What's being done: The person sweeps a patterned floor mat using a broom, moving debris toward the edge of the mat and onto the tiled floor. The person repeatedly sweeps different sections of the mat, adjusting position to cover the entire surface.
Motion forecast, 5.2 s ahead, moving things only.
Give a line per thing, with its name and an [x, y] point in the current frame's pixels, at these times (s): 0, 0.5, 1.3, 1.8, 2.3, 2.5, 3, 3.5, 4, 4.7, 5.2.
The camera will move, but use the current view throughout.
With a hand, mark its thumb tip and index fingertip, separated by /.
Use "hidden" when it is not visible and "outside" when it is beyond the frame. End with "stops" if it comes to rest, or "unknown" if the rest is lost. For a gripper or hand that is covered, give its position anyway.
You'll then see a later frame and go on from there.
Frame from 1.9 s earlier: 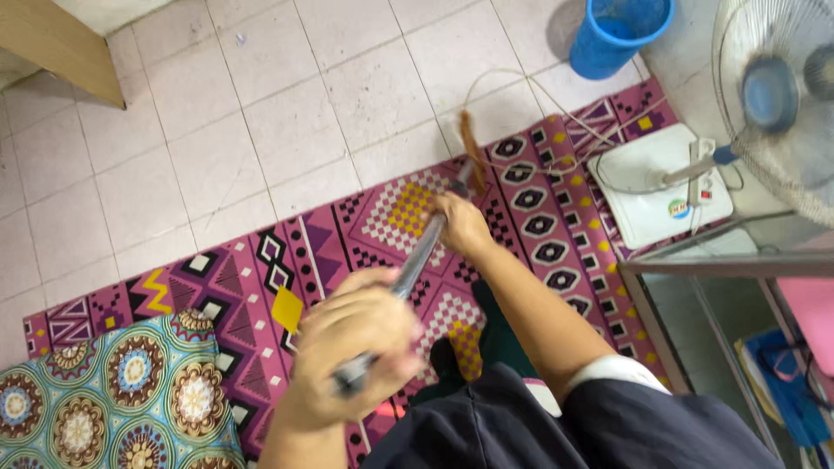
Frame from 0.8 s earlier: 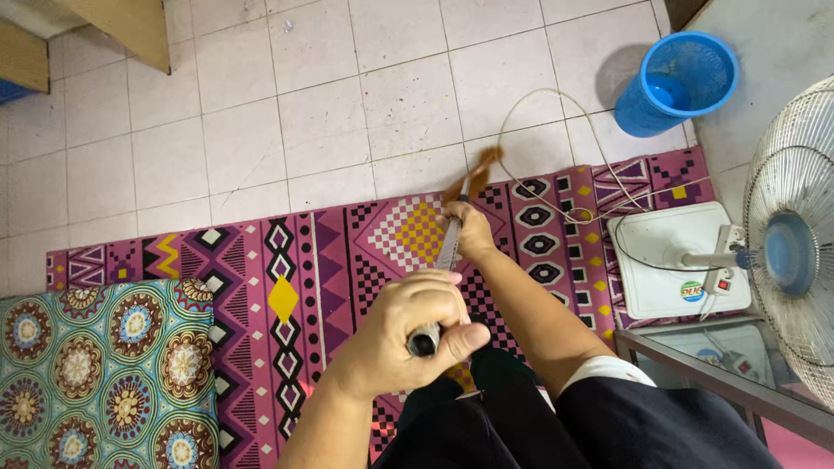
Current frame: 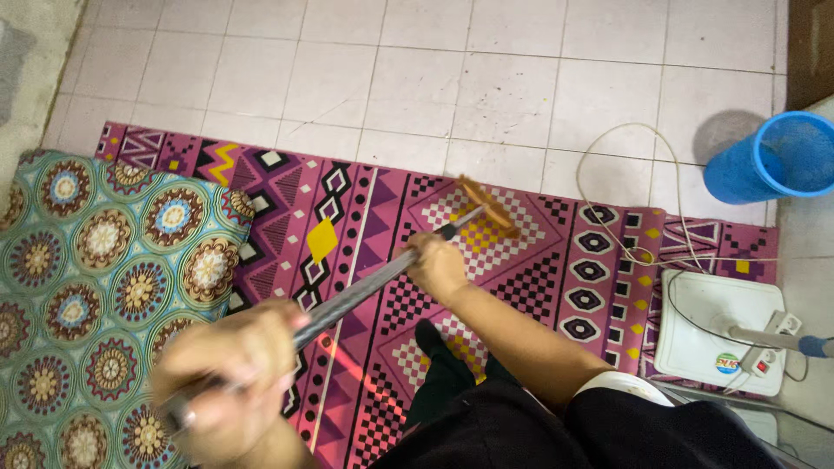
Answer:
broom with grey handle and orange bristles: [391, 270] [379, 279] [304, 291] [321, 301] [284, 335] [323, 311] outside [205, 445] [262, 401] [263, 410] [284, 416]
left hand: [188, 419]/[242, 377] [296, 346]/[299, 330] [136, 392]/[138, 369] [220, 380]/[219, 363] [241, 413]/[235, 398] [233, 383]/[231, 370] outside outside outside outside outside
right hand: [409, 260]/[408, 252] [413, 270]/[412, 262] [358, 281]/[358, 270] [358, 287]/[360, 280] [323, 330]/[320, 324] [372, 304]/[373, 297] [228, 457]/[230, 442] [273, 403]/[285, 380] [302, 370]/[311, 354] [330, 376]/[336, 367] [338, 389]/[333, 372]

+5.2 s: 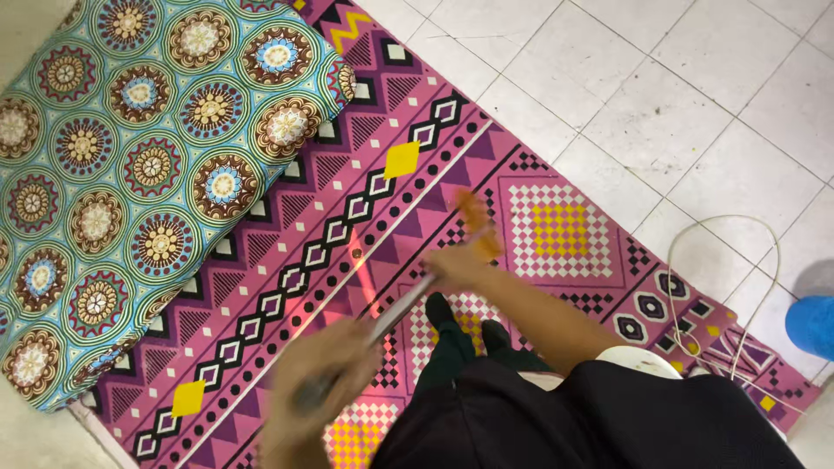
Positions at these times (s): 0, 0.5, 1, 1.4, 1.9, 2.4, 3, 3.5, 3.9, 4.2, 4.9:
broom with grey handle and orange bristles: [414, 294] [467, 295] [527, 285] [551, 279] [578, 275] [628, 297] [660, 287] [611, 280] [543, 282] [525, 255] [509, 260]
left hand: [391, 354]/[398, 345] [459, 361]/[451, 353] [567, 404]/[551, 393] [532, 397]/[543, 372] [602, 358]/[603, 340] [687, 396]/[684, 387] [745, 390]/[735, 379] [719, 374]/[707, 368] [606, 370]/[589, 370] [534, 343]/[541, 352] [539, 338]/[531, 337]
right hand: [433, 292]/[435, 274] [472, 283]/[473, 279] [511, 259]/[522, 260] [540, 257]/[542, 253] [560, 257]/[562, 246] [603, 273]/[607, 260] [611, 259]/[617, 249] [571, 259]/[570, 248] [513, 270]/[515, 259] [502, 230]/[510, 228] [484, 243]/[492, 238]

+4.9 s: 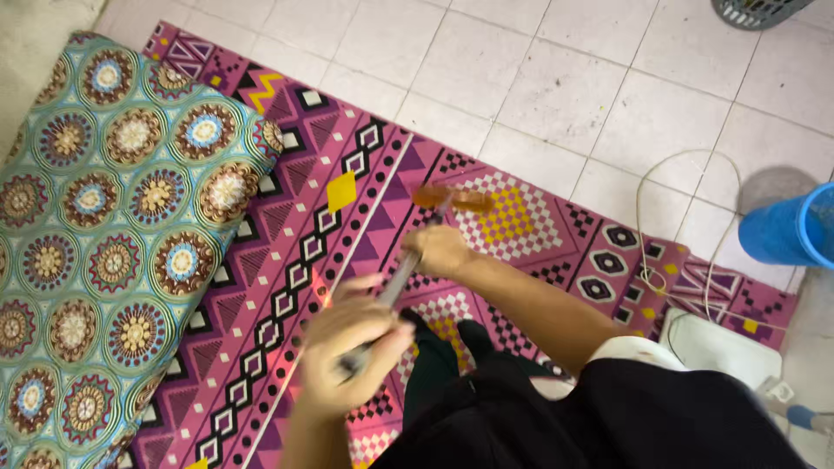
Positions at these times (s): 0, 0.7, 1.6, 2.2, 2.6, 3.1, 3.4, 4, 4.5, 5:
broom with grey handle and orange bristles: [404, 271] [401, 247] [435, 248] [479, 255] [468, 280] [463, 289] [460, 321] [490, 329] [545, 325] [539, 313]
left hand: [405, 331]/[399, 333] [369, 335]/[372, 337] [421, 290]/[417, 294] [498, 342]/[483, 336] [486, 372]/[471, 364] [440, 406]/[432, 388] outside outside outside outside
right hand: [400, 263]/[408, 256] [406, 228]/[419, 223] [435, 236]/[438, 224] [471, 214]/[477, 212] [470, 269]/[471, 259] [467, 258]/[470, 253] [453, 276]/[463, 274] [484, 284]/[490, 280] [528, 267]/[541, 267] [513, 254]/[521, 251]

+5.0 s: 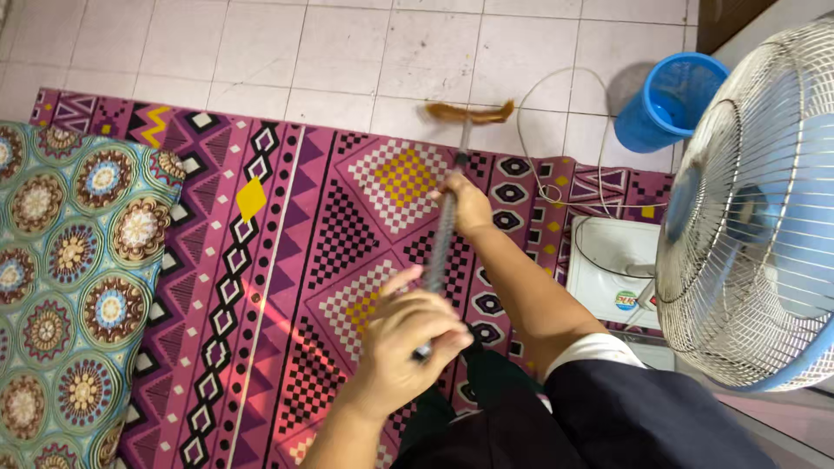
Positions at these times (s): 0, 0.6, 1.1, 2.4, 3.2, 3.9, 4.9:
broom with grey handle and orange bristles: [446, 221] [374, 269] outside outside [250, 443] outside outside
left hand: [473, 333]/[458, 331] [336, 351]/[326, 332] outside outside outside outside outside
right hand: [433, 194]/[441, 189] [389, 240]/[390, 233] [310, 439]/[305, 432] [299, 461]/[306, 444] [301, 389]/[296, 382] outside outside

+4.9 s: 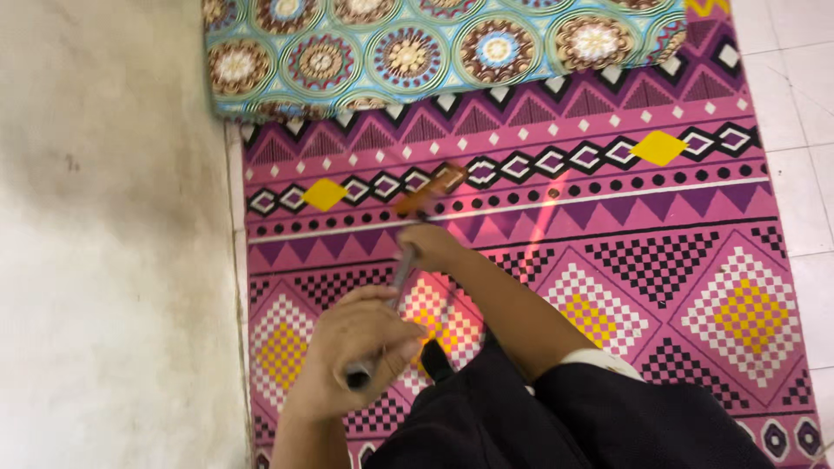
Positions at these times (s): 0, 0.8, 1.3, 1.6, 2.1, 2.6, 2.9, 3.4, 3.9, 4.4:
broom with grey handle and orange bristles: [403, 271] [467, 235] [400, 186] [492, 209] [524, 223] [568, 242] [533, 232] [587, 250] [615, 248] [646, 249]
left hand: [403, 353]/[399, 344] [411, 247]/[409, 251] [302, 265]/[313, 247] [405, 183]/[404, 185] [466, 222]/[480, 220] [523, 257]/[537, 251] [508, 313]/[532, 294] [588, 308]/[602, 302] [642, 312]/[654, 297] [666, 288]/[675, 291]
right hand: [408, 258]/[410, 250] [479, 239]/[484, 238] [401, 187]/[416, 188] [512, 215]/[528, 213] [535, 219]/[545, 211] [565, 239]/[568, 237] [521, 232]/[527, 227] [563, 242]/[570, 233] [590, 235]/[594, 235] [616, 239]/[623, 240]

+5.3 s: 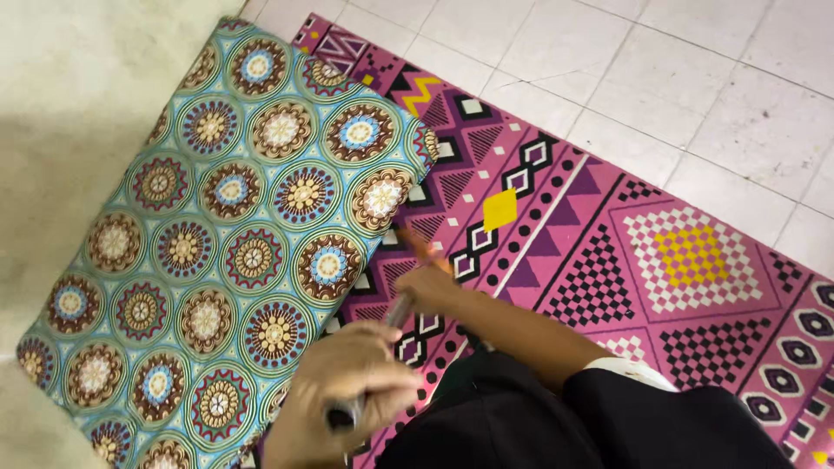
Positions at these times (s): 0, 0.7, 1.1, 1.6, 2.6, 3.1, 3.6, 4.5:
broom with grey handle and orange bristles: [397, 313] [406, 291] [471, 213] [439, 213] [349, 386] [370, 307] [403, 264] [358, 308]
left hand: [399, 402]/[397, 393] [460, 283]/[439, 272] [431, 275]/[436, 268] [551, 213]/[550, 195] [416, 396]/[395, 378] [263, 449]/[270, 432] [365, 345]/[363, 334] [294, 397]/[301, 390]
right hand: [405, 306]/[404, 296] [375, 310]/[377, 303] [480, 198]/[485, 193] [407, 269]/[414, 262] [373, 404]/[375, 385] [416, 292]/[415, 277] [431, 258]/[430, 245] [382, 299]/[387, 288]

